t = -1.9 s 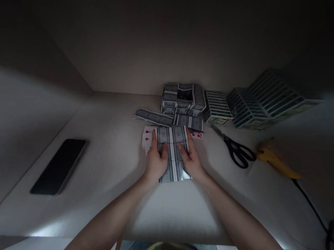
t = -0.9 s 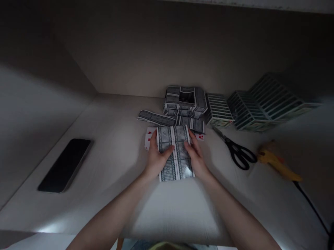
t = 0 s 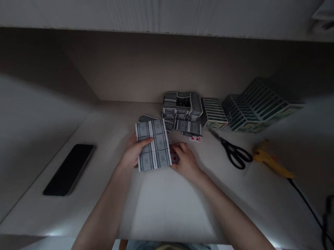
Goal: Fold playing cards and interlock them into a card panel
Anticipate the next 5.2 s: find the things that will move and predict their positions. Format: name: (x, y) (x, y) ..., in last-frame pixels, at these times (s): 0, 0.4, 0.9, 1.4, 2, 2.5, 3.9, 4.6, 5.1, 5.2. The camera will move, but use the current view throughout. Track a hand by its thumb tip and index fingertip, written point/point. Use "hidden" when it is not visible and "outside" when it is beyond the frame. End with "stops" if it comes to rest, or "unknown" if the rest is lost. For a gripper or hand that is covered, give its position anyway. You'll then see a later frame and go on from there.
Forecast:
woven playing card panel: (153, 144) (152, 144) (157, 150) (160, 152) (161, 152) (157, 150) (159, 161) (155, 156) stops
nine of hearts card: (175, 156) (178, 144) (185, 137) (191, 138) (189, 135) (189, 136) (184, 145) (185, 136) (183, 138) (180, 140)
left hand: (154, 139)/(151, 132) (153, 139)/(151, 133) (159, 146)/(158, 138) (162, 147)/(161, 140) (160, 143)/(160, 138) (156, 140)/(156, 136) (162, 145)/(162, 143) (157, 142)/(157, 139) stops
right hand: (170, 162)/(168, 148) (175, 152)/(181, 139) (185, 140)/(188, 134) (189, 140)/(190, 137) (194, 136)/(193, 139) (192, 140)/(194, 133) (183, 144)/(180, 141) (189, 140)/(191, 149) (186, 142)/(189, 152) (184, 144)/(185, 154)

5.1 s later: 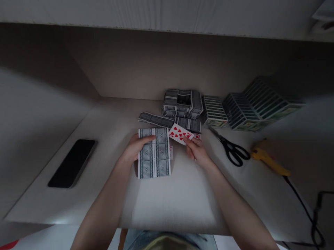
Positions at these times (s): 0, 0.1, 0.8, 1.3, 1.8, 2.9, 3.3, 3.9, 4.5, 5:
woven playing card panel: (154, 152) (154, 151) (156, 153) (155, 157) (156, 156) (158, 161) (153, 154) (148, 150) stops
nine of hearts card: (182, 135) (179, 137) (180, 139) (181, 142) (181, 141) (179, 145) (173, 134) (165, 131) stops
eight of hearts card: hidden hidden hidden hidden hidden (155, 132) (162, 137) (172, 145) (175, 141) (174, 145)
left hand: (156, 138)/(156, 135) (155, 138)/(155, 135) (159, 140)/(159, 137) (161, 143)/(160, 138) (162, 144)/(161, 140) (164, 147)/(163, 143) (156, 140)/(156, 137) (150, 137)/(150, 134) stops
right hand: (185, 139)/(188, 149) (183, 141)/(183, 151) (182, 142)/(182, 144) (184, 144)/(186, 148) (186, 144)/(186, 145) (179, 144)/(180, 148) (181, 140)/(180, 145) (174, 147)/(177, 150) (180, 141)/(179, 144) (178, 144)/(177, 149)

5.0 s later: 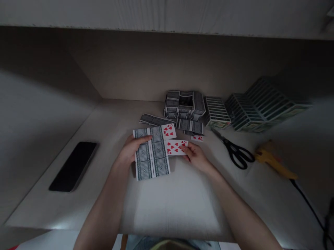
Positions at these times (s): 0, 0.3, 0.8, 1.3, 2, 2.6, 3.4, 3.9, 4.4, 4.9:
woven playing card panel: (151, 152) (151, 152) (152, 154) (155, 155) (155, 155) (158, 156) (159, 156) (159, 156) (149, 149) (154, 151)
nine of hearts card: (169, 131) (169, 133) (171, 135) (174, 135) (174, 135) (177, 136) (178, 137) (177, 137) (162, 124) (169, 128)
eight of hearts card: (177, 147) (177, 149) (177, 150) (179, 151) (179, 151) (179, 152) (180, 153) (180, 153) (168, 138) (174, 143)
left hand: (153, 138)/(153, 135) (153, 138)/(153, 135) (155, 140)/(155, 137) (157, 141)/(157, 137) (158, 141)/(157, 137) (161, 141)/(159, 138) (162, 142)/(160, 138) (162, 142)/(161, 138) (148, 135)/(148, 130) (154, 137)/(155, 134)
right hand: (181, 146)/(180, 151) (181, 148)/(179, 152) (181, 149)/(180, 154) (183, 149)/(183, 154) (181, 150)/(182, 156) (180, 151)/(183, 159) (179, 152)/(183, 160) (179, 152)/(183, 160) (176, 152)/(177, 146) (172, 158)/(171, 143)

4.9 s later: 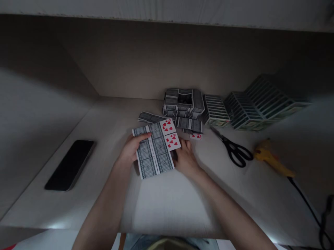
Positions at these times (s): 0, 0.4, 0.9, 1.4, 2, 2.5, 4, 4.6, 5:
woven playing card panel: (152, 149) (151, 146) (144, 143) (144, 142) (145, 143) (145, 145) (148, 146) stops
nine of hearts card: (168, 126) (164, 123) (154, 117) (152, 115) (156, 118) (158, 121) (163, 123) stops
eight of hearts card: (172, 142) (170, 137) (161, 131) (161, 129) (163, 132) (163, 135) (168, 137) stops
seven of hearts card: (174, 147) (177, 145) (179, 139) (177, 141) (174, 146) (174, 150) (176, 152) stops
left hand: (152, 135)/(154, 132) (149, 133)/(149, 129) (141, 130)/(141, 126) (140, 130)/(140, 125) (142, 131)/(142, 126) (143, 131)/(143, 127) (148, 132)/(147, 128) stops
right hand: (171, 156)/(170, 142) (177, 146)/(180, 144) (186, 139)/(187, 141) (183, 141)/(183, 142) (181, 143)/(178, 143) (181, 144)/(178, 143) (182, 144)/(178, 146) (182, 144)/(181, 148) (178, 148)/(181, 149)

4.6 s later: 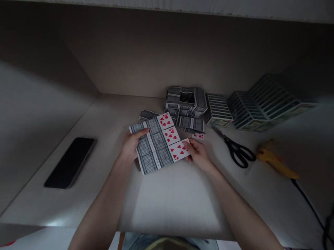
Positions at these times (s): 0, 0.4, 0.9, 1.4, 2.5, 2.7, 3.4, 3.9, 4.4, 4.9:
woven playing card panel: (151, 145) (151, 145) (152, 145) (153, 146) (162, 130) (163, 129) (163, 130) (160, 125) (166, 130) (162, 133)
nine of hearts card: (165, 121) (165, 121) (166, 122) (166, 121) (183, 112) (183, 112) (185, 113) (180, 106) (188, 112) (158, 105)
eight of hearts card: (171, 135) (171, 136) (172, 137) (173, 135) (184, 127) (184, 128) (185, 128) (182, 121) (188, 129) (172, 113)
seven of hearts card: (179, 151) (179, 150) (178, 151) (180, 150) (185, 144) (185, 144) (185, 145) (185, 139) (188, 146) (186, 122)
left hand: (150, 130)/(149, 127) (151, 131)/(149, 127) (150, 131)/(149, 127) (151, 130)/(151, 127) (168, 143)/(166, 134) (168, 143)/(167, 132) (169, 143)/(167, 132) (166, 140)/(165, 131) (168, 142)/(168, 134) (149, 127)/(147, 121)
right hand: (184, 143)/(183, 148) (180, 148)/(183, 148) (178, 148)/(180, 150) (179, 147)/(181, 148) (185, 144)/(184, 144) (185, 143)/(184, 143) (184, 143)/(182, 143) (182, 147)/(182, 142) stops

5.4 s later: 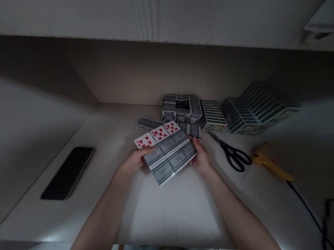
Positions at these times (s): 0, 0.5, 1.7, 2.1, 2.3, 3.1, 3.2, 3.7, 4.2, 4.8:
woven playing card panel: (168, 157) (153, 128) (160, 130) (151, 127) (151, 127) (158, 129) (158, 130) (159, 128) (162, 130) (163, 131)
nine of hearts card: (145, 142) (126, 132) (134, 133) (129, 134) (129, 134) (131, 133) (132, 133) (132, 135) (135, 135) (136, 135)
eight of hearts card: (160, 134) (135, 118) (142, 120) (135, 122) (135, 122) (139, 121) (139, 120) (139, 120) (143, 121) (144, 120)
seven of hearts card: (172, 127) (142, 106) (150, 108) (140, 110) (140, 110) (147, 108) (146, 108) (145, 107) (150, 108) (152, 108)
six of hearts card: (164, 157) (164, 155) (168, 157) (169, 151) (176, 147) (171, 154) stops
left hand: (154, 146)/(157, 143) (137, 133)/(138, 129) (144, 134)/(145, 130) (138, 133)/(138, 131) (138, 133)/(138, 130) (142, 133)/(142, 131) (142, 133)/(142, 131) (142, 134)/(143, 130) (147, 135)/(143, 129) (147, 135)/(144, 129)
right hand: (195, 139)/(185, 139) (164, 167)/(163, 149) (161, 164)/(167, 146) (176, 152)/(177, 148) (184, 150)/(185, 147) (177, 153)/(177, 150) (176, 154)/(175, 154) (176, 153)/(174, 154) (174, 155)/(172, 156) (169, 160)/(170, 156)

